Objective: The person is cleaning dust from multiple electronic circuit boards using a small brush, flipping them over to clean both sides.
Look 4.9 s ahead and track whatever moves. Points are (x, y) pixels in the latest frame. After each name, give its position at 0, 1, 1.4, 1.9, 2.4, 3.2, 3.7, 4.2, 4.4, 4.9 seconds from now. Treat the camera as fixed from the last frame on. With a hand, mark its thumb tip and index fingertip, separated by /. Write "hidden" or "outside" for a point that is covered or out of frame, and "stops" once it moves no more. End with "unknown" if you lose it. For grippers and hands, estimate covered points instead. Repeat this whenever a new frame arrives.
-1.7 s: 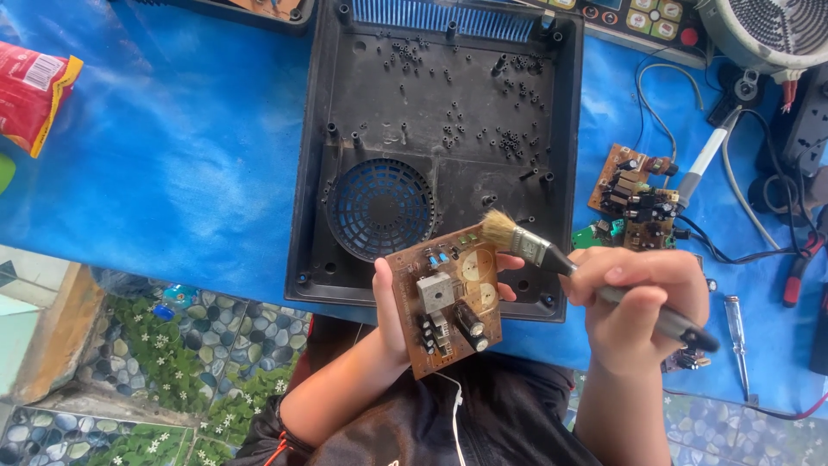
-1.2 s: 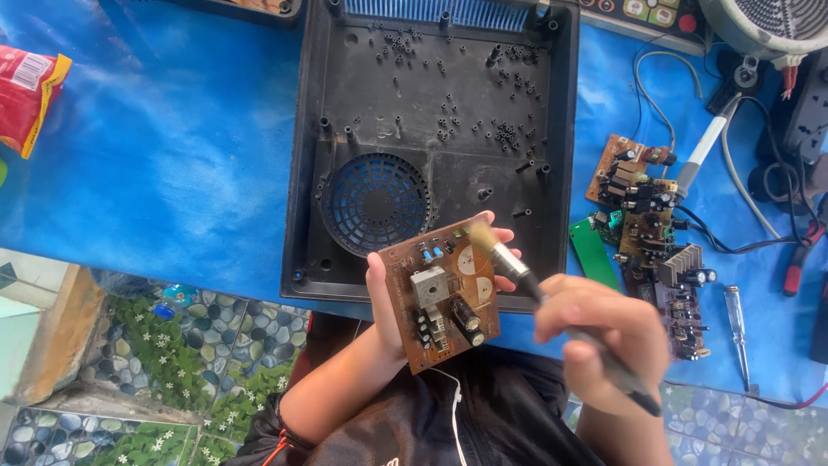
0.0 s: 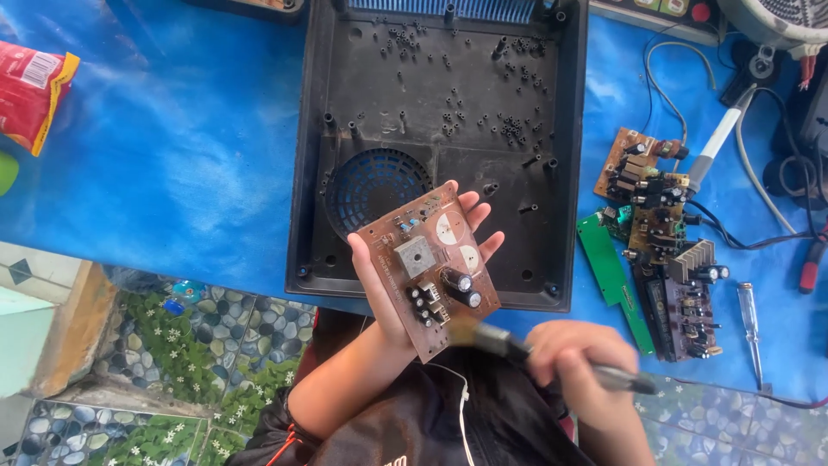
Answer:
small paintbrush with gray-black handle: (546, 357) (527, 363) (523, 370) (528, 383) (514, 365) (546, 378) (530, 363) (530, 366) (525, 365) (540, 360)
left hand: (344, 232)/(450, 184) (353, 241)/(460, 189) (355, 243)/(459, 193) (351, 239)/(453, 189) (351, 240)/(452, 190) (349, 234)/(450, 187) (348, 244)/(448, 185) (352, 258)/(460, 193) (358, 253)/(462, 194) (359, 244)/(466, 193)
right hand: (556, 352)/(543, 368) (543, 411)/(517, 390) (536, 425)/(514, 405) (541, 417)/(514, 406) (540, 403)/(516, 409) (591, 418)/(552, 411) (550, 385)/(533, 393) (538, 394)/(533, 370) (531, 397)/(518, 378) (569, 406)/(540, 394)

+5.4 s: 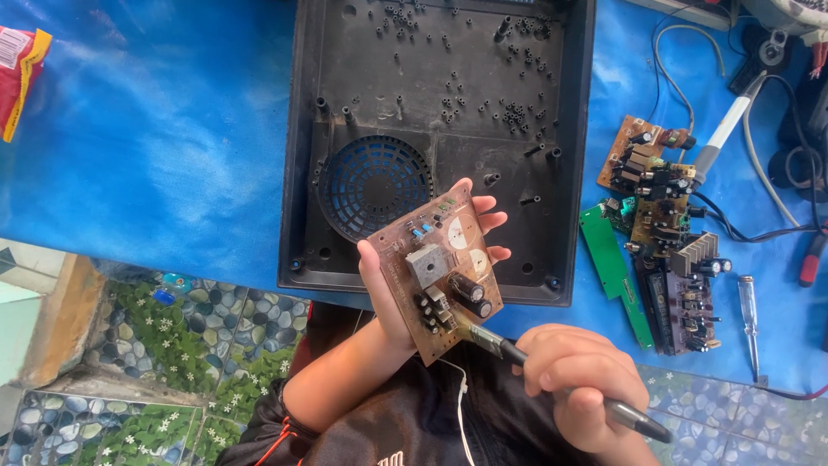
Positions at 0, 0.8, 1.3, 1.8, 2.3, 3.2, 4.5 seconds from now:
brown circuit board with green underside: (433, 273) (432, 270) (431, 271) (433, 272) (428, 268) (441, 283) (450, 295)
small paintbrush with gray-black handle: (551, 373) (587, 358) (586, 344) (559, 383) (553, 344) (569, 353) (573, 355)
left hand: (356, 238)/(465, 184) (352, 232)/(453, 176) (350, 236)/(451, 178) (352, 234)/(450, 178) (349, 230)/(443, 176) (370, 229)/(485, 194) (384, 236)/(495, 206)
right hand: (580, 390)/(546, 383) (622, 366)/(589, 359) (641, 353)/(601, 341) (611, 398)/(565, 415) (560, 356)/(533, 362) (587, 364)/(575, 378) (578, 371)/(554, 372)

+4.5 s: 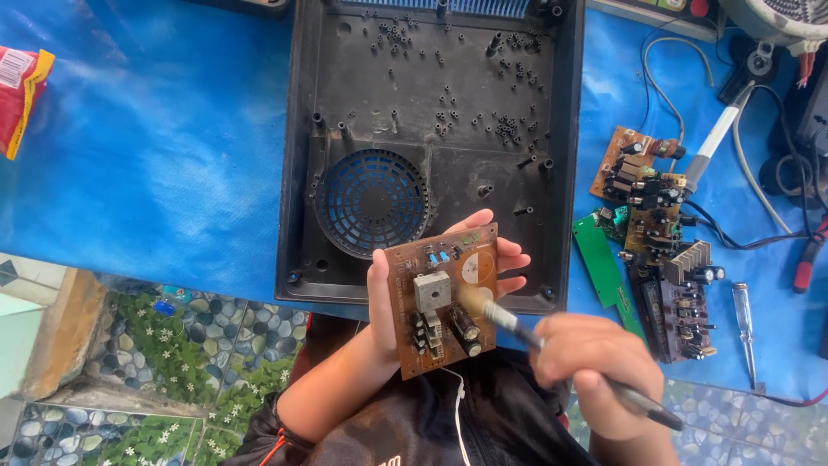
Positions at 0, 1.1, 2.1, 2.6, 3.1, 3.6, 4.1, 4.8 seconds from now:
brown circuit board with green underside: (444, 300) (443, 299) (442, 304) (446, 305) (440, 298) (431, 291) stops
small paintbrush with gray-black handle: (567, 359) (579, 322) (522, 348) (481, 400) (535, 423) (533, 407) (523, 413) (496, 397)
left hand: (377, 244)/(487, 211) (376, 247)/(481, 213) (381, 268)/(475, 204) (391, 263)/(472, 207) (373, 244)/(458, 200) (353, 244)/(441, 194) stops
right hand: (571, 374)/(548, 375) (630, 350)/(580, 345) (546, 378)/(514, 383) outside/(472, 455) (565, 462)/outside (554, 443)/(545, 439) (534, 432)/(529, 442) (526, 465)/(519, 457)

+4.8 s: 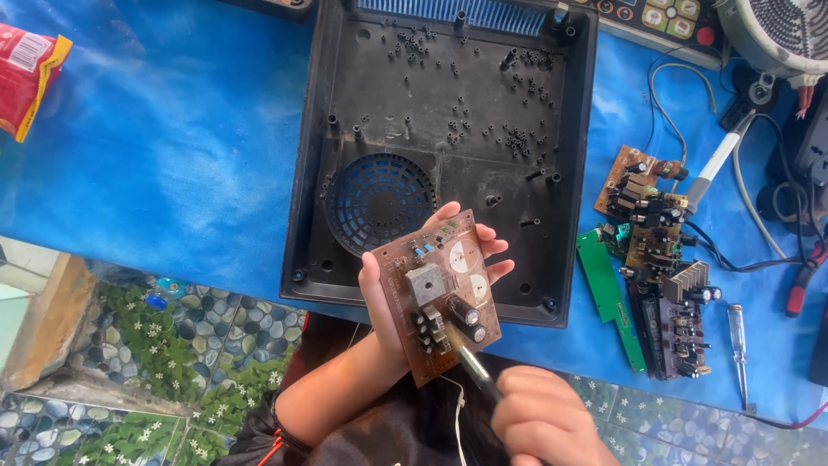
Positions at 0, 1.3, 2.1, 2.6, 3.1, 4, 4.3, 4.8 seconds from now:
brown circuit board with green underside: (437, 296) (437, 292) (443, 299) (444, 307) (440, 304) (418, 279) (418, 273) (417, 271)
small paintbrush with gray-black handle: (502, 404) (532, 416) (564, 362) (567, 378) (560, 380) (549, 385) (556, 351) (569, 340)
left hand: (364, 248)/(453, 205) (366, 249)/(456, 202) (365, 241)/(467, 204) (379, 240)/(485, 211) (370, 233)/(463, 206) (330, 259)/(408, 197) (335, 229)/(410, 181) (335, 224)/(407, 178)
right hand: outside/(522, 465) (539, 444)/(535, 442) (584, 394)/(557, 387) (584, 409)/(559, 413) (547, 418)/(557, 430) (577, 427)/(542, 413) (553, 382)/(539, 369) (588, 345)/(549, 349)

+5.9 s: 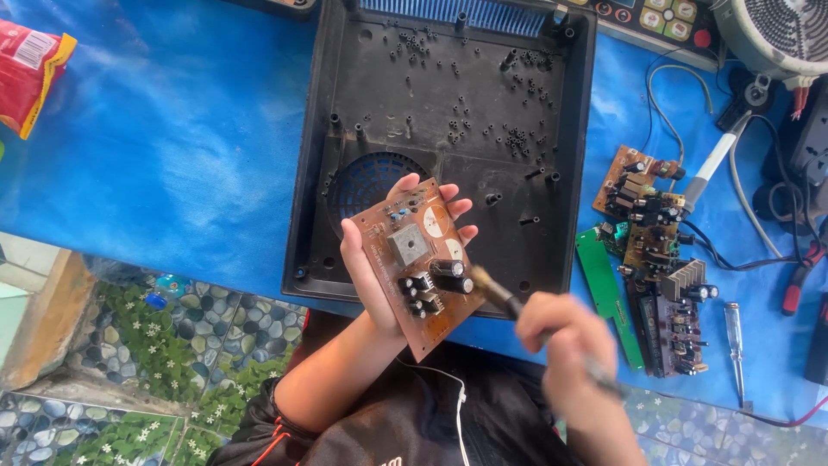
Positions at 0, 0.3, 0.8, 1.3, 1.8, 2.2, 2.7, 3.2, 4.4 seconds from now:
brown circuit board with green underside: (418, 268) (418, 269) (420, 268) (421, 269) (423, 268) (428, 274) (424, 276) (432, 282) (437, 284)
small paintbrush with gray-black handle: (543, 331) (546, 329) (535, 370) (521, 378) (544, 372) (544, 301) (548, 336) (536, 320) (580, 299)
left hand: (344, 221)/(414, 174) (346, 224)/(414, 176) (347, 224)/(418, 173) (362, 242)/(420, 192) (370, 244)/(426, 192) (373, 248)/(441, 202) (366, 255)/(436, 205) (381, 274)/(456, 215) (381, 254)/(467, 207)
right hand: (550, 334)/(525, 345) (554, 322)/(528, 335) (559, 365)/(525, 391) (541, 392)/(512, 397) (605, 427)/(571, 363) (572, 300)/(571, 296) (576, 369)/(555, 357) (565, 346)/(545, 306) (584, 315)/(597, 316)

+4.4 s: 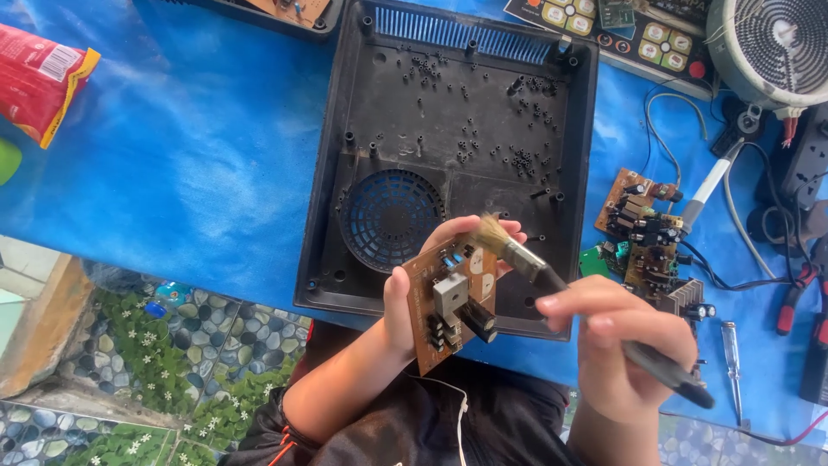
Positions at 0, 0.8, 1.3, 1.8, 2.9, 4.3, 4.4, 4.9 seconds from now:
brown circuit board with green underside: (450, 295) (446, 293) (432, 283) (479, 323) (505, 343) (443, 304) (435, 300) (438, 292)
small paintbrush with gray-black handle: (586, 311) (574, 366) (549, 427) (561, 372) (559, 420) (575, 404) (588, 376) (522, 457)
left hand: (397, 265)/(479, 222) (382, 229)/(469, 198) (361, 219)/(435, 189) (404, 273)/(438, 231) (440, 327)/(534, 250) (393, 385)/(408, 258) (393, 371)/(407, 252) (405, 365)/(406, 251)
right hand: (590, 326)/(603, 327) (555, 390)/(541, 383) (533, 456)/(525, 450) (524, 351)/(525, 344) outside (613, 431)/(600, 462) (609, 422)/(597, 439) (538, 462)/outside

